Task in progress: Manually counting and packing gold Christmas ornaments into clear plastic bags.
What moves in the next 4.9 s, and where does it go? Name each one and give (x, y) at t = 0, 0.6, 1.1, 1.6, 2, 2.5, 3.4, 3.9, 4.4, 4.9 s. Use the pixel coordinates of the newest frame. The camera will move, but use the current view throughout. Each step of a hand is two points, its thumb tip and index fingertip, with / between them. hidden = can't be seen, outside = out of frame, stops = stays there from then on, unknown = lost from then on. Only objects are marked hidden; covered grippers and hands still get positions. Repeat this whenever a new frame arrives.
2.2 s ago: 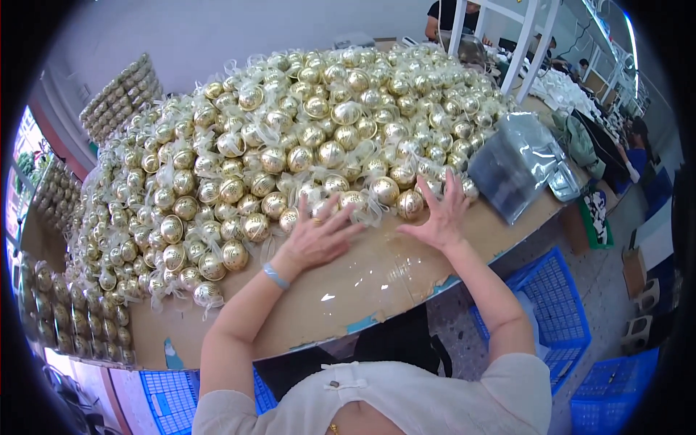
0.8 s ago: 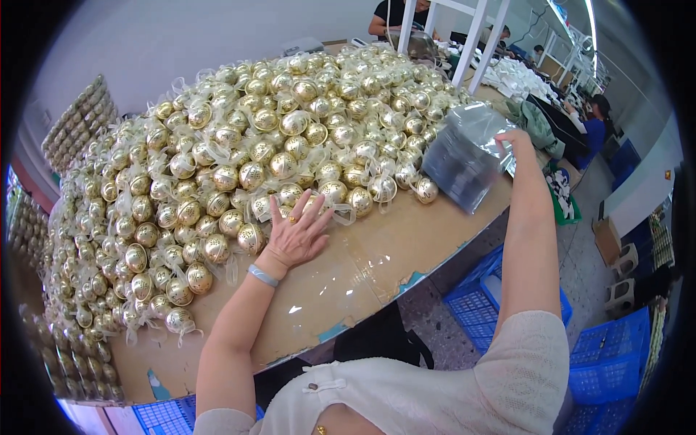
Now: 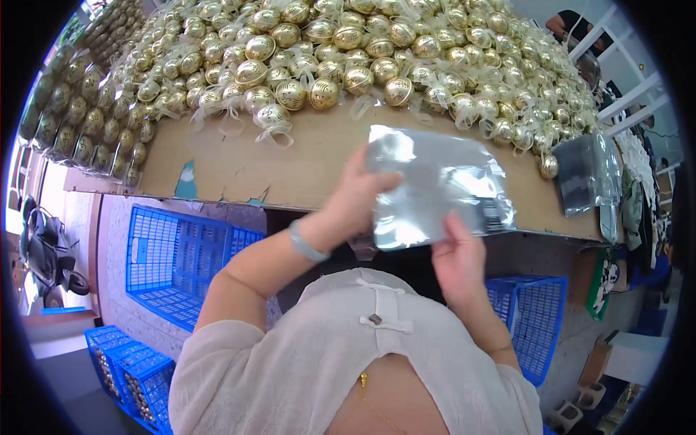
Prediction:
small stack of clear plastic bags: (440, 187) (392, 179) (393, 181) (387, 183) stops
clear plastic bag with black label: hidden (392, 176) (404, 170) (403, 172) (393, 173) (440, 123) (446, 186) (408, 121) (422, 131) (420, 135)
left hand: (404, 174)/(391, 142) (407, 229)/(417, 154) (411, 227)/(447, 149) (422, 201)/(419, 151) (400, 186)/(408, 142) (442, 173)/(472, 117) (433, 219)/(463, 175) (410, 160)/(381, 74) (394, 150)/(366, 92) (381, 148)/(381, 125)
right hand: (456, 213)/(447, 205) (445, 196)/(463, 173) (455, 180)/(434, 178) (410, 194)/(397, 165) (459, 160)/(462, 143) (506, 92)/(498, 70) (511, 169)/(509, 157) (536, 171)/(535, 166) (454, 161)/(489, 114) (474, 153)/(485, 138)

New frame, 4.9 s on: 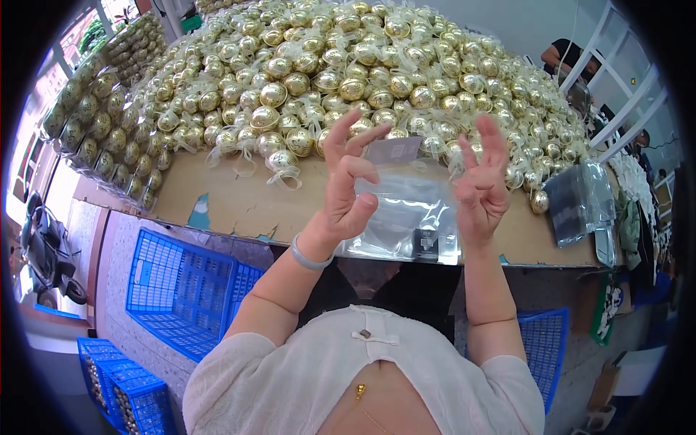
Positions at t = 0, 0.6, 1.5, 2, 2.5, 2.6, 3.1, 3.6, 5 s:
clear plastic bag with black label: (411, 179) (402, 197) (407, 217) (407, 218) (409, 222) (405, 226) (401, 205) (389, 199) (392, 205)
left hand: (379, 191)/(379, 171) (397, 215)/(391, 189) (414, 250)/(411, 228) (410, 250)/(408, 229) (407, 253)/(403, 233) (405, 258)/(402, 239) (367, 240)/(356, 222) (356, 195)/(340, 158) (368, 219)/(369, 170)
right hand: (456, 193)/(467, 179) (425, 213)/(434, 196) (439, 213)/(441, 201) (439, 222)/(443, 208) (433, 233)/(435, 211) (432, 245)/(437, 222) (476, 167)/(469, 150) (461, 162)/(462, 137) (418, 193)/(413, 185)

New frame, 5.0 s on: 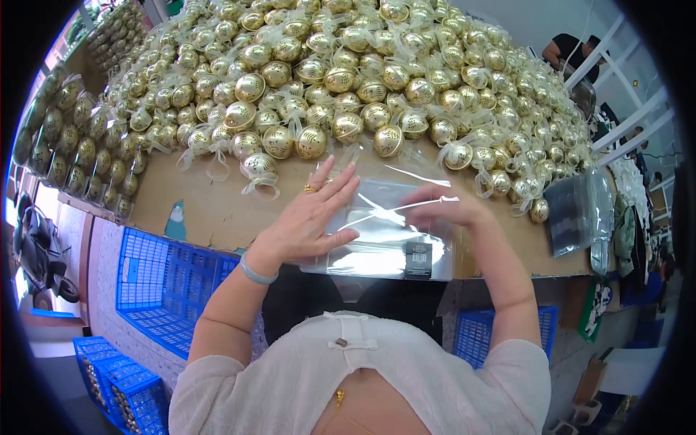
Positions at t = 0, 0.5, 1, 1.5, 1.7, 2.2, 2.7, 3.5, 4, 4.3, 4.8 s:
gold ball ornament with ribbon: (458, 156) (458, 136) (486, 173) (468, 236) (473, 224) (429, 233) (346, 226) (339, 230) (334, 233) hidden hidden
gold ball ornament with ribbon: hidden hidden hidden (475, 184) (475, 184) (475, 184) (475, 184) (467, 169) (422, 221) (367, 203) (364, 200)
right hand: (410, 201)/(404, 190) (439, 147)/(455, 131) (472, 189)/(493, 153) (467, 244)/(470, 213) (460, 248)/(466, 216) (438, 249)/(437, 212) (369, 235)/(356, 207) (474, 182)/(470, 159) (426, 237)/(429, 202) (394, 219)/(388, 191) (444, 164)/(466, 148)

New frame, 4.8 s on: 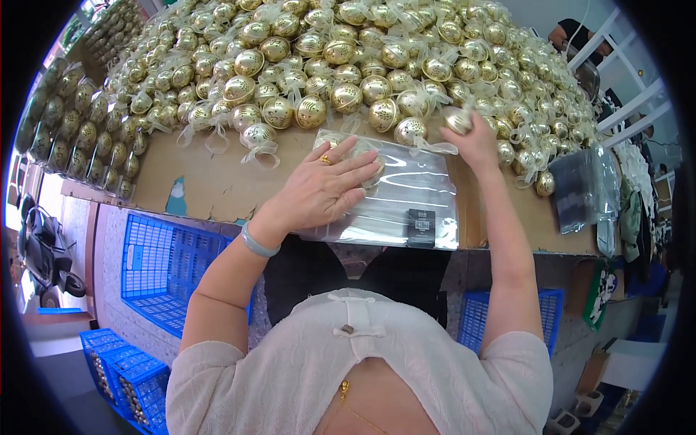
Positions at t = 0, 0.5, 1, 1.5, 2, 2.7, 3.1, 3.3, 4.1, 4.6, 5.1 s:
clear plastic bag with black label: (377, 185) (376, 184) (383, 185) (396, 185) stops
gold ball ornament with ribbon: (364, 167) (360, 160) (366, 155) (377, 161) (385, 157) (388, 161) (386, 158) (383, 159) (389, 164) stops
gold ball ornament with ribbon: (457, 121) (386, 199) (363, 201) (377, 205) (387, 204) (385, 201) (386, 198) (386, 198) hidden hidden hidden
gold ball ornament with ribbon: hidden hidden (530, 160) (519, 164) (535, 189) (540, 178) (585, 147) (573, 140) (435, 187) (438, 178) (435, 181)
gold ball ornament with ribbon: (544, 184) (544, 184) (544, 184) (544, 184) (544, 184) (544, 184) (544, 184) (544, 184) (544, 184) (541, 175) (530, 167)
right hand: (446, 134)/(468, 119) (402, 215)/(392, 181) (396, 210)/(386, 185) (511, 172)/(521, 157) (529, 208)/(545, 192) (526, 182)/(546, 168) (589, 150)/(579, 131) (575, 156)/(567, 135) (437, 208)/(435, 171) (541, 170)/(555, 179) (519, 172)/(539, 162)

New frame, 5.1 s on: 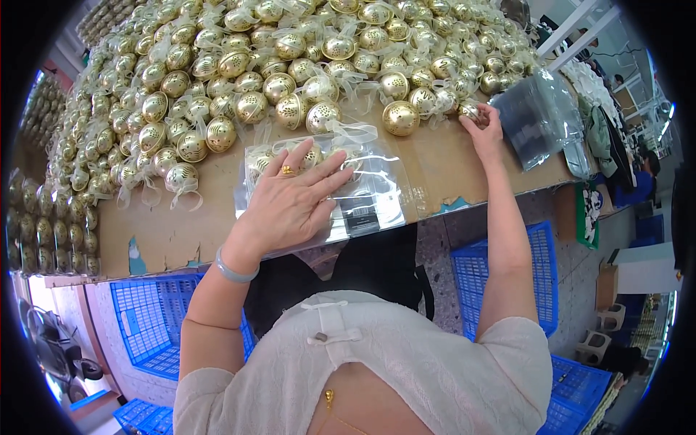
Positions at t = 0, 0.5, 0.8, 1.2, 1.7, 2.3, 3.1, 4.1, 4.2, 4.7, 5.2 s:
clear plastic bag with black label: (319, 177) (320, 177) (317, 178) (317, 183) (306, 169) (261, 159) (242, 176) (247, 192) (241, 195) (252, 198) (234, 191)
gold ball ornament with ribbon: (344, 166) (345, 165) (349, 162) (345, 156) (335, 122) (263, 134) hidden hidden hidden hidden hidden
gold ball ornament with ribbon: (470, 112) (463, 137) (429, 165) (359, 196) (322, 191) (243, 149) hidden hidden hidden hidden hidden
left hand: (325, 200)/(348, 168) (327, 199)/(346, 169) (326, 196)/(347, 166) (327, 196)/(350, 165) (321, 175)/(295, 112) (273, 158)/(220, 119) (262, 148)/(263, 147) (303, 171)/(284, 145) (308, 174)/(284, 141) (313, 176)/(288, 144) (305, 156)/(292, 138)
right hand: (462, 120)/(480, 104) (457, 155)/(469, 124) (426, 180)/(431, 142) (388, 196)/(374, 172) (381, 144)/(371, 141) (328, 132)/(352, 97) (324, 123)/(313, 111) (316, 136)/(310, 114) (315, 137)/(307, 112) (312, 135)/(311, 116) (322, 156)/(318, 127)

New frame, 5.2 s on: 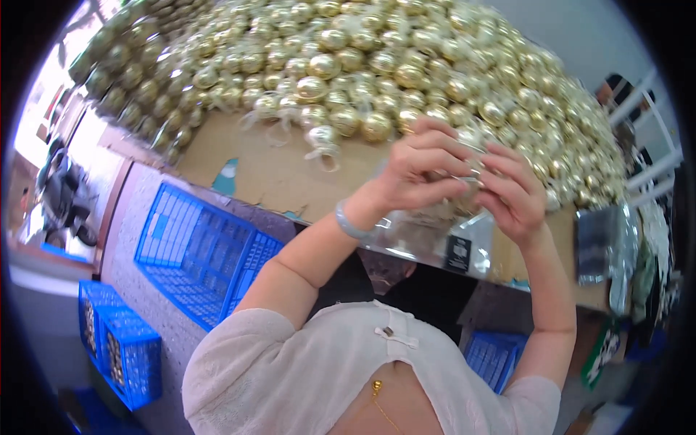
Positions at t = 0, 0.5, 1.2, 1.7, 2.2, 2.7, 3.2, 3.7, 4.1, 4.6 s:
small stack of clear plastic bags: (430, 228) (430, 228) (430, 228) (430, 228) (430, 228) (418, 215) (421, 220) (415, 228) (414, 213) hidden
clear plastic bag with black label: (444, 187) (460, 170) (213, 140) (207, 135) (200, 129) (193, 129) stops
left hand: (465, 191)/(465, 173) (444, 198)/(429, 141) (210, 149)/(201, 132) (223, 151)/(213, 121) (216, 144)/(205, 116) (206, 145)/(196, 117) (211, 140)/(191, 114) (388, 236)/(387, 194) (187, 172)/(172, 171) (136, 148)/(125, 146)
right hand: (475, 198)/(486, 176) (507, 160)/(507, 150) (410, 142)/(404, 133) (421, 161)/(416, 154) (443, 176)/(438, 171) (423, 263)/(422, 220) (405, 268)/(403, 226) (374, 252)/(371, 212) (387, 251)/(388, 212) (262, 211)/(261, 203)

